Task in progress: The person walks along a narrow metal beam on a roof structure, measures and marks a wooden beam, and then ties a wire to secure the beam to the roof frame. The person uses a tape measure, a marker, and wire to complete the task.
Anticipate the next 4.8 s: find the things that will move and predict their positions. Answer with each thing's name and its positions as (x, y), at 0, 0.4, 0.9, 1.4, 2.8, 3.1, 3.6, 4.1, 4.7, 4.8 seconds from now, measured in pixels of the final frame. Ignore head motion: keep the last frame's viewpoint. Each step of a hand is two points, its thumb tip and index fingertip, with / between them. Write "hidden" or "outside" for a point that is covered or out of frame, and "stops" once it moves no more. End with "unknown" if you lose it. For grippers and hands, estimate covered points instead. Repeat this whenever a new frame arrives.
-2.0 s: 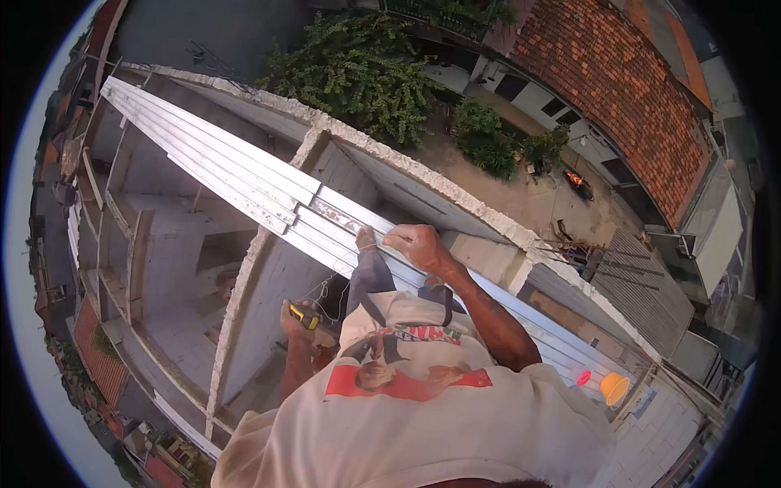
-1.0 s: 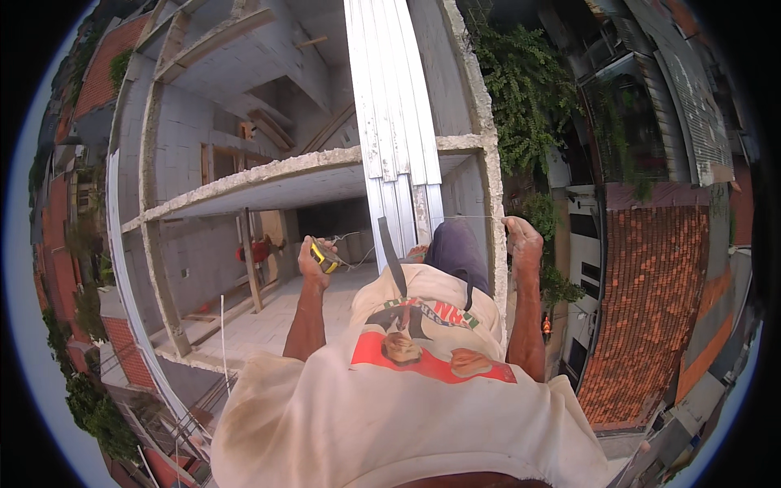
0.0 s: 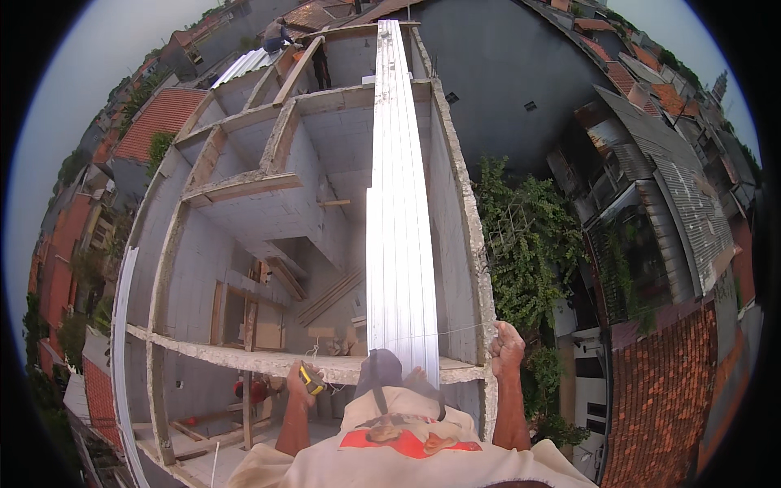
yellow and black tape measure: (312, 381) (312, 331) (324, 228) (333, 160) (346, 73) (349, 61) (357, 46) (358, 39) (360, 27) (360, 24)
thin pale wire: (409, 338) (412, 274) (402, 194) (396, 150) (392, 51) (391, 43) (394, 39) (393, 26) (391, 19) (391, 17)
left hand: (295, 361)/(309, 365) (299, 309)/(310, 317) (315, 211)/(324, 218) (327, 146)/(335, 154) (341, 67)/(347, 72) (345, 56)/(350, 60) (354, 42)/(358, 46) (354, 35)/(358, 39) (357, 25)/(360, 27) (357, 22)/(361, 24)
right hand: (504, 324)/(497, 325) (492, 257)/(485, 259) (482, 173)/(478, 179) (471, 145)/(467, 150) (433, 38)/(432, 42) (431, 33)/(429, 35) (431, 33)/(430, 36) (427, 21)/(426, 23) (423, 13)/(423, 16) (422, 12)/(422, 15)

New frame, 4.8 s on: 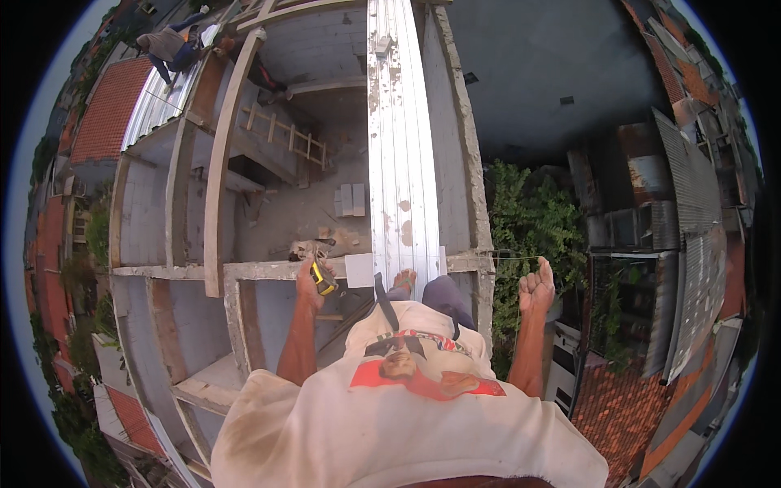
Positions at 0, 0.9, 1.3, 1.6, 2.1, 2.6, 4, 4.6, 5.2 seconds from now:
yellow and black tape measure: (323, 277) (337, 103) (339, 70) (345, 41) (340, 4) outside outside outside outside
thin pale wire: (433, 261) (431, 125) (426, 60) (422, 43) (408, 4) outside outside outside outside
left hand: (310, 255)/(323, 260) (326, 87)/(338, 96) (329, 57)/(340, 65) (336, 33)/(345, 40) outside/(342, 4) outside outside outside outside
right hand: (548, 264)/(540, 259) (530, 149)/(524, 151) (519, 90)/(514, 93) (508, 59)/(504, 62) (487, 11)/(483, 16) outside/(474, 2) outside outside outside

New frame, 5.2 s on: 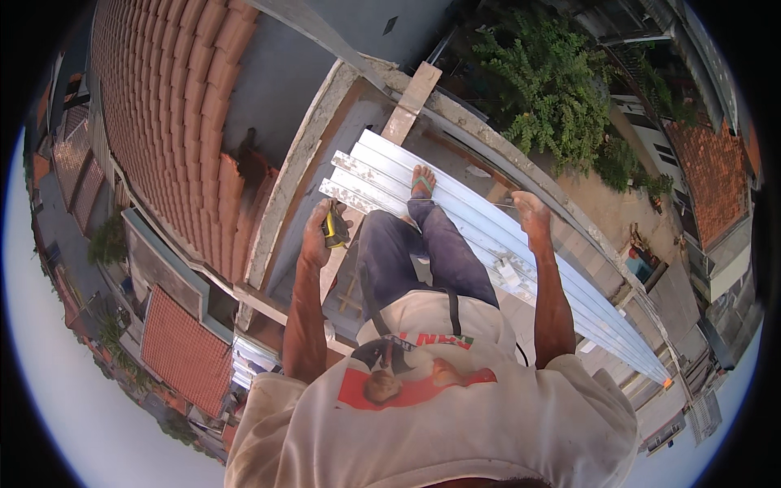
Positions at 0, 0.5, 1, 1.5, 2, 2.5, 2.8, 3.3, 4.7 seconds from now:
yellow and black tape measure: (334, 226) (345, 133) (395, 106) (423, 97) (414, 95) stops
thin pale wire: (421, 199) (424, 169) (419, 152) (430, 148) (430, 146) (417, 117) (410, 111) (404, 111) (378, 65)
left hand: (325, 201)/(340, 203) (352, 122)/(353, 129) (402, 112)/(400, 104) (417, 106)/(423, 89) (432, 124)/(438, 113) (402, 105)/(400, 108) (384, 97)/(381, 98) (401, 112)/(399, 112) (351, 67)/(346, 68)
right hand: (515, 201)/(512, 198) (524, 230)/(524, 228) (452, 206)/(453, 203) (420, 174)/(421, 173) (438, 166)/(440, 163) (433, 128)/(431, 124) (440, 126)/(440, 124) (410, 114)/(411, 114) (396, 66)/(401, 66)

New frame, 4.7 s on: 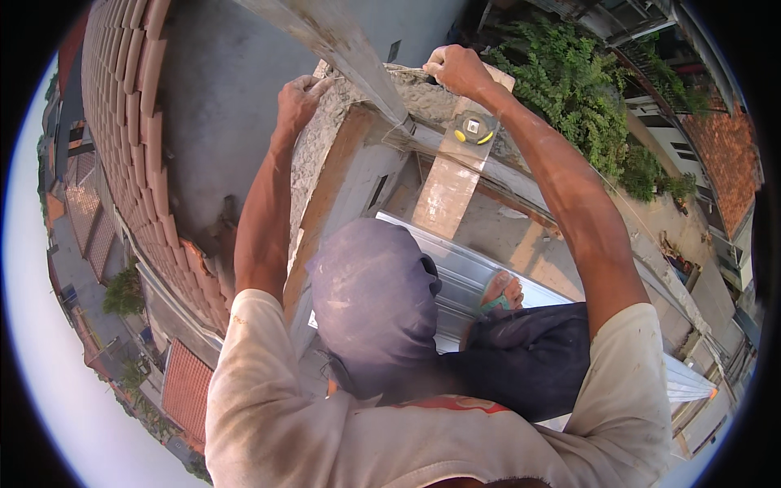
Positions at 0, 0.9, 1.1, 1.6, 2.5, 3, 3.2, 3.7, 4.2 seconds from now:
thin pale wire: (384, 71) (336, 166) (336, 173) (359, 191) (357, 188) (410, 207) (439, 206) (412, 192) (407, 153)
left hand: (328, 82)/(321, 88) (401, 266)/(384, 266) (407, 266)/(387, 261) (405, 266)/(391, 258) (405, 263)/(389, 257) (413, 272)/(406, 268) (427, 270)/(428, 269) (359, 146)/(358, 133) (381, 118)/(385, 117)
right hand: (424, 67)/(432, 67) (387, 93)/(389, 95) (396, 88)/(396, 96) (418, 98)/(420, 98) (398, 88)/(399, 88) (390, 140)/(389, 144) (410, 134)/(400, 130) (431, 148)/(419, 152) (432, 177)/(423, 178)

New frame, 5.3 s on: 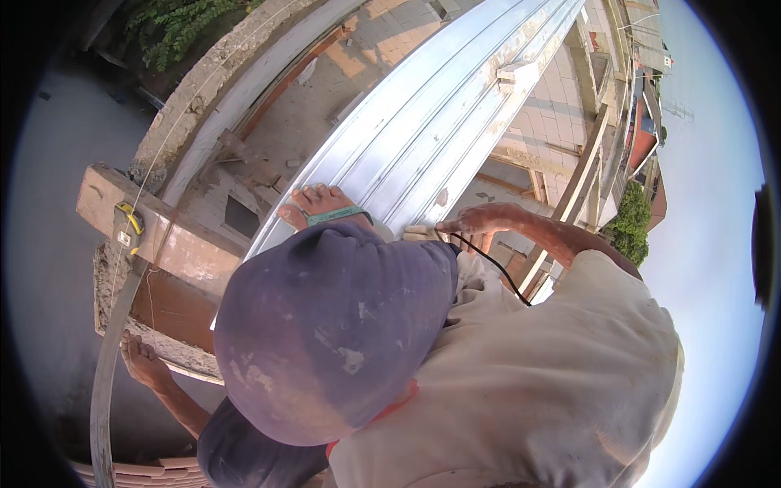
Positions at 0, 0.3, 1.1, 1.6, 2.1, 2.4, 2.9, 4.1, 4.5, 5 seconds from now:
thin pale wire: (149, 290) (148, 299) (151, 291) (148, 294) (166, 88) (176, 67) (151, 298) (139, 329) (141, 308) (158, 306)
left hand: (131, 341)/(128, 331) (127, 345)/(128, 336) (133, 343)/(131, 335) (123, 342)/(124, 334) (88, 239)/(92, 235) (92, 228)/(96, 224) (131, 330)/(131, 325) (140, 341)/(138, 334) (178, 297)/(173, 291) (214, 292)/(208, 285)
right hand: (437, 223)/(453, 243) (442, 266)/(444, 284) (339, 224)/(344, 233) (444, 248)/(439, 256) (405, 336)/(396, 336) (396, 332)/(389, 329) (378, 151)/(368, 136) (101, 315)/(97, 306) (124, 317)/(130, 316) (117, 278)/(110, 279)

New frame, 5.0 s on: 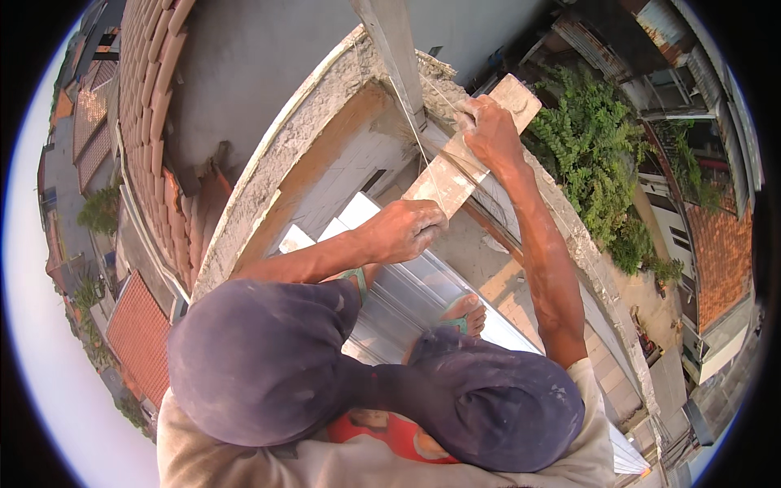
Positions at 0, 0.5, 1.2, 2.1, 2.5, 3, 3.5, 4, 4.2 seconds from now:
thin pale wire: (423, 156) (424, 153) (401, 85) (375, 85) (378, 158) (407, 111) (440, 59) (399, 80) (386, 82)
left hand: (433, 234)/(440, 230) (438, 258)/(445, 254) (371, 74)/(379, 66) (329, 113)/(336, 108) (357, 244)/(368, 245) (311, 136)/(310, 130) (439, 35)/(448, 59) (363, 49)/(367, 55) (359, 102)/(363, 109)
right hand: (462, 116)/(459, 104) (440, 88)/(436, 68) (448, 54)/(436, 57) (450, 61)/(443, 72) (393, 116)/(383, 121) (423, 137)/(413, 130) (472, 46)/(459, 45) (446, 65)/(447, 73) (449, 63)/(458, 72)

